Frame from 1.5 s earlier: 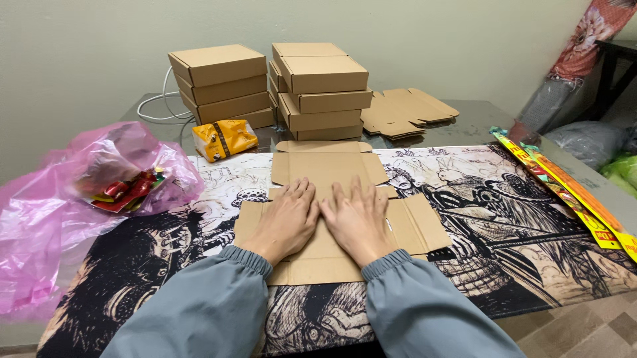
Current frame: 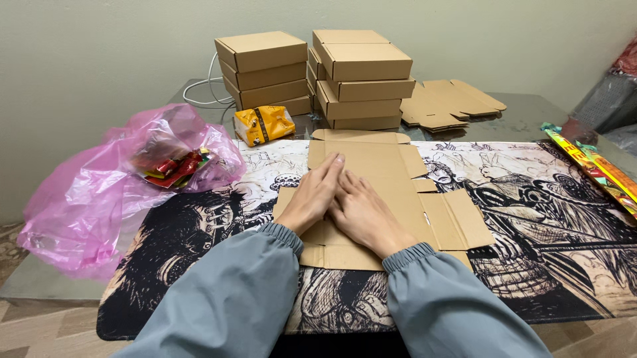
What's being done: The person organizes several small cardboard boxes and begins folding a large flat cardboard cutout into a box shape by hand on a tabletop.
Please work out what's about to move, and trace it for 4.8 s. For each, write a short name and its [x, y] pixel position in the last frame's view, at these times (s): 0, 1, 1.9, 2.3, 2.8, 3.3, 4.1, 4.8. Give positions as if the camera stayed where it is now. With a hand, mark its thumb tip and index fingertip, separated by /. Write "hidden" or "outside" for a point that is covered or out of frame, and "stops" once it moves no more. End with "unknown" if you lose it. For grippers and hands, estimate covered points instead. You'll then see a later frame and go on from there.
left hand: [341, 154]/[336, 153] [358, 178]/[350, 170] [356, 177]/[349, 172] [355, 174]/[349, 171] [353, 178]/[353, 171] [356, 185]/[357, 174] [361, 191]/[357, 178] [361, 193]/[358, 179]
right hand: [325, 202]/[328, 180] [337, 210]/[340, 207] [340, 205]/[341, 207] [343, 198]/[335, 185] [351, 200]/[342, 198] [359, 201]/[345, 196] [371, 202]/[367, 200] [393, 202]/[386, 200]

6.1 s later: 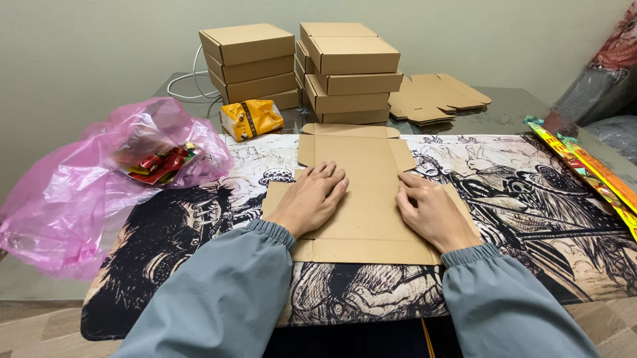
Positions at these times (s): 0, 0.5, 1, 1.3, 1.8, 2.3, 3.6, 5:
left hand: [347, 181]/[346, 170] [347, 164]/[335, 155] [336, 149]/[323, 140] [315, 153]/[311, 145] [282, 132]/[307, 143] [276, 132]/[304, 144] [326, 175]/[319, 172] [348, 212]/[330, 178]
right hand: [401, 191]/[392, 189] [350, 204]/[339, 186] [309, 218]/[307, 205] [302, 212]/[298, 184] [280, 213]/[290, 184] [279, 211]/[283, 189] [293, 239]/[303, 202] [323, 240]/[318, 193]

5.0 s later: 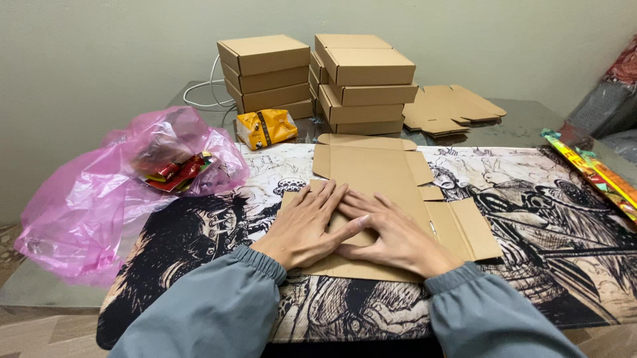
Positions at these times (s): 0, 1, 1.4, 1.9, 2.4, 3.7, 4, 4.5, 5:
left hand: [365, 226]/[346, 189] [384, 251]/[346, 191] [422, 246]/[354, 191] [418, 242]/[349, 198] [426, 229]/[390, 241] [462, 264]/[434, 202] [457, 263]/[430, 196] [448, 263]/[433, 191] [390, 259]/[372, 211]
right hand: [339, 252]/[333, 205] [438, 274]/[417, 210] [436, 259]/[420, 208] [432, 262]/[431, 201] [464, 243]/[448, 209] [449, 235]/[440, 204] [447, 243]/[439, 207] [432, 221]/[444, 186] [424, 228]/[412, 203]

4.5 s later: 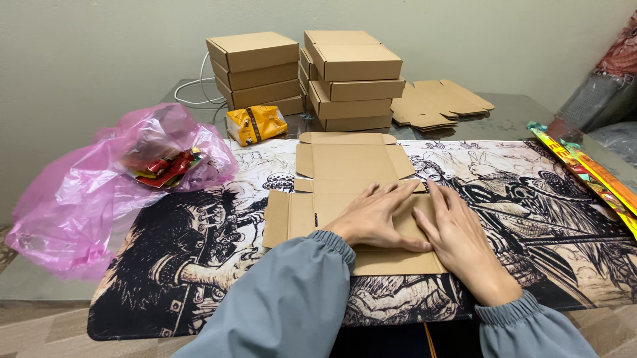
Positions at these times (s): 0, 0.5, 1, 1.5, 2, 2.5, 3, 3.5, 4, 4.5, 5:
left hand: [429, 251]/[417, 182] [373, 247]/[358, 203] [316, 259]/[313, 205] [314, 251]/[312, 208] [314, 250]/[313, 208] unknown
right hand: [416, 212]/[429, 178] [409, 218]/[398, 195] [400, 243]/[399, 197] [402, 235]/[394, 203] [401, 233]/[394, 202] [401, 233]/[394, 202] [400, 233]/[393, 202] [401, 234]/[393, 203] [383, 244]/[389, 203] [423, 277]/[395, 218] [410, 254]/[396, 209]

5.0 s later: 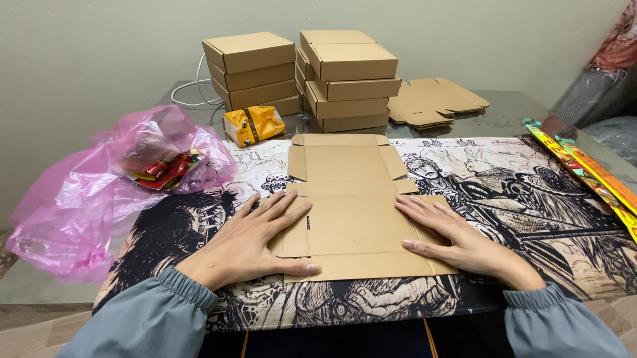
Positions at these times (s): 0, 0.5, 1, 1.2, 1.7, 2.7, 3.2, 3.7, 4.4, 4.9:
large flat brown cardboard box cutout: [350, 195] [350, 195] [353, 196] [351, 200] [377, 227] [358, 200] stops
left hand: [316, 270]/[314, 201] [311, 284]/[314, 202] [316, 283]/[313, 205] [338, 299]/[317, 216] [371, 334]/[384, 292] [376, 174]/[373, 163] [376, 176]/[372, 162] [376, 173]/[372, 159] [375, 173]/[372, 159] [375, 174]/[370, 165]
right hand: [410, 248]/[396, 204] [432, 250]/[411, 203] [433, 254]/[413, 205] [442, 241]/[425, 198] [446, 233]/[426, 202] [383, 172]/[371, 156] [371, 158]/[376, 147] [390, 174]/[394, 162] [396, 191]/[404, 174] [376, 239]/[384, 202]

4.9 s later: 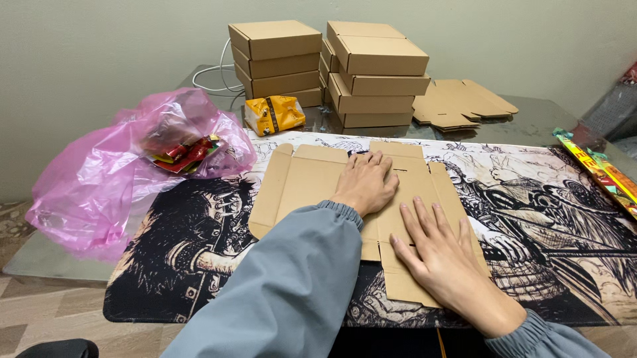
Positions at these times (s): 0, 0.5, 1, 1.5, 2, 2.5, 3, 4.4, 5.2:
large flat brown cardboard box cutout: [375, 199] [375, 199] [374, 200] [372, 201] [389, 199] [414, 198] [413, 199] [412, 196] [413, 201]
left hand: [395, 175]/[390, 165] [394, 173]/[388, 171] [392, 174]/[395, 165] [385, 174]/[389, 168] [373, 173]/[372, 171] [382, 175]/[377, 162] [375, 176]/[375, 162] [340, 153]/[332, 153] [338, 164]/[334, 153]
right hand: [392, 243]/[403, 206] [382, 240]/[383, 206] [392, 179]/[403, 166] [394, 162]/[404, 153] [402, 171]/[408, 159] [400, 179]/[403, 164] [382, 172]/[393, 158] [325, 196]/[322, 170] [323, 233]/[333, 169]

